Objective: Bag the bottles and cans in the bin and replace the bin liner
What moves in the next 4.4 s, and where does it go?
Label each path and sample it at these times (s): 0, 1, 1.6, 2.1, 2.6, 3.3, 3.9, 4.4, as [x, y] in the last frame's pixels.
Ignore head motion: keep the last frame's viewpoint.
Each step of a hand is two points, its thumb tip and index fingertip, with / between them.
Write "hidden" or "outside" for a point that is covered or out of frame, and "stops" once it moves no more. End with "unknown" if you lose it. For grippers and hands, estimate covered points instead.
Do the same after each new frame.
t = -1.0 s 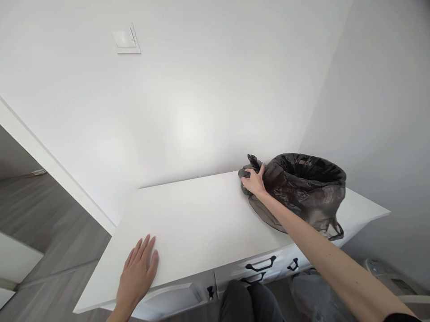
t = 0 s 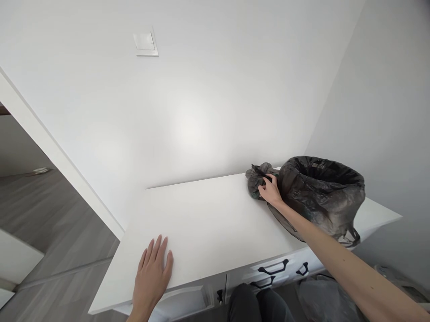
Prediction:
loose black plastic trash bag: [260, 181] [239, 231] [245, 230] [241, 234] [239, 236] [233, 243] [233, 241] [233, 253]
left hand: [171, 255]/[166, 238] [216, 235]/[226, 222] [235, 213]/[237, 215] [230, 201]/[231, 199] [240, 220]/[246, 217] [234, 206]/[233, 207] [232, 205]/[238, 207] [247, 222]/[242, 220]
right hand: [260, 186]/[260, 178] [249, 247]/[247, 236] [243, 234]/[245, 237] [257, 254]/[255, 259] [243, 242]/[242, 250] [245, 299]/[241, 299] [227, 282]/[232, 291] [237, 291]/[224, 275]

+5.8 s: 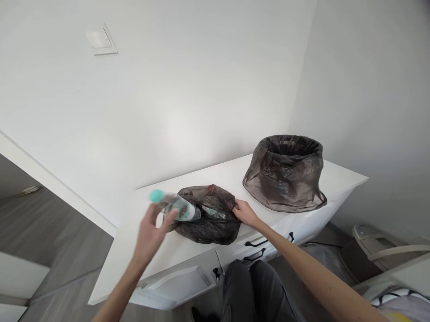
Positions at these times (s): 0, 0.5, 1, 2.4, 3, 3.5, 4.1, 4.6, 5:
clear plastic bottle with teal cap: [176, 207] [121, 207] [126, 206] stops
clear plastic bottle with teal cap: [214, 213] [214, 213] [214, 213] [107, 221] [111, 227] stops
orange soda can: hidden hidden hidden hidden hidden hidden hidden [215, 200] [204, 239]
left hand: [186, 217]/[180, 203] [126, 203]/[113, 205] unknown
right hand: [230, 206]/[232, 211] [228, 206]/[233, 212] [228, 206]/[235, 212] [233, 210]/[240, 213] [232, 213]/[239, 217] [229, 207]/[230, 196] [232, 204]/[232, 204] [236, 201]/[240, 204] [233, 208]/[236, 210]

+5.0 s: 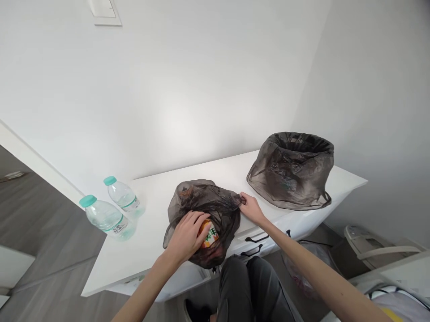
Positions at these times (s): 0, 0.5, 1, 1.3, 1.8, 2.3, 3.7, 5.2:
loose black plastic trash bag: [205, 215] [203, 212] [207, 224] [205, 227] [204, 229] [205, 228] [205, 212] [198, 249]
orange soda can: [208, 233] [210, 230] [174, 217] [107, 259] [93, 267] [105, 257] stops
orange soda can: hidden hidden hidden hidden hidden hidden [186, 196] [71, 300]
left hand: [209, 226]/[212, 218] [215, 221]/[203, 210] [183, 220]/[166, 203] [123, 250]/[89, 249] [110, 256]/[77, 258] [117, 252]/[72, 256] [194, 195]/[182, 188] [63, 300]/[57, 274]

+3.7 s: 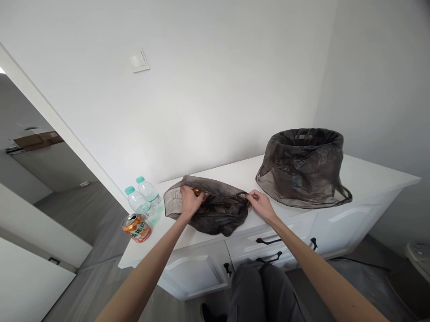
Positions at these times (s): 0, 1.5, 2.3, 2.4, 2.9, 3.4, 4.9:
loose black plastic trash bag: [212, 206] [207, 238] stops
orange soda can: [196, 191] [114, 252] [125, 250] [126, 249] [132, 241] [128, 242] [128, 242]
left hand: [203, 191]/[193, 185] [109, 248]/[107, 236] [132, 240]/[112, 232] [133, 239]/[115, 231] [139, 235]/[122, 226] [159, 232]/[155, 217] [173, 215]/[170, 208]

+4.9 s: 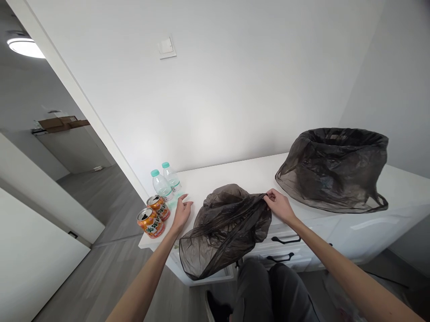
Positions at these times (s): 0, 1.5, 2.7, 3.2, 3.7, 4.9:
loose black plastic trash bag: [224, 229] [224, 230] [266, 245] [265, 236] [248, 208] [227, 209]
left hand: [190, 202]/[187, 195] [200, 205]/[201, 208] [233, 200]/[229, 209] [204, 196]/[193, 218] [212, 211]/[201, 215] [199, 210]/[196, 214]
right hand: [265, 197]/[266, 200] [265, 196]/[267, 199] [332, 203]/[334, 213] [324, 184]/[327, 194] [274, 152]/[274, 152] [246, 228]/[240, 203]

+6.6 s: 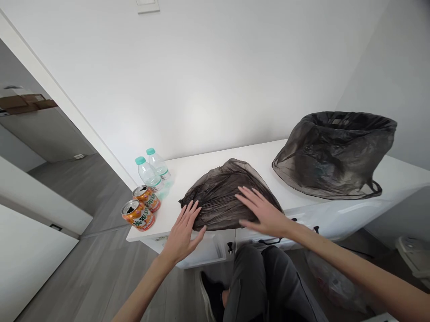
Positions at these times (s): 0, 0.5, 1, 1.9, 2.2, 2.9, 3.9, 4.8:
loose black plastic trash bag: [225, 197] [231, 196] [233, 183] [219, 205] [218, 207] [249, 197] [245, 198] [241, 196]
left hand: [204, 224]/[203, 203] [195, 220]/[195, 218] [194, 201]/[189, 188] [186, 233]/[193, 216] [178, 234]/[186, 223] [240, 213]/[246, 194] [232, 196]/[232, 191] [233, 202]/[237, 189]
right hand: [242, 216]/[234, 192] [280, 218]/[266, 206] [205, 202]/[193, 186] [248, 225]/[235, 200] [259, 211]/[246, 206] unknown

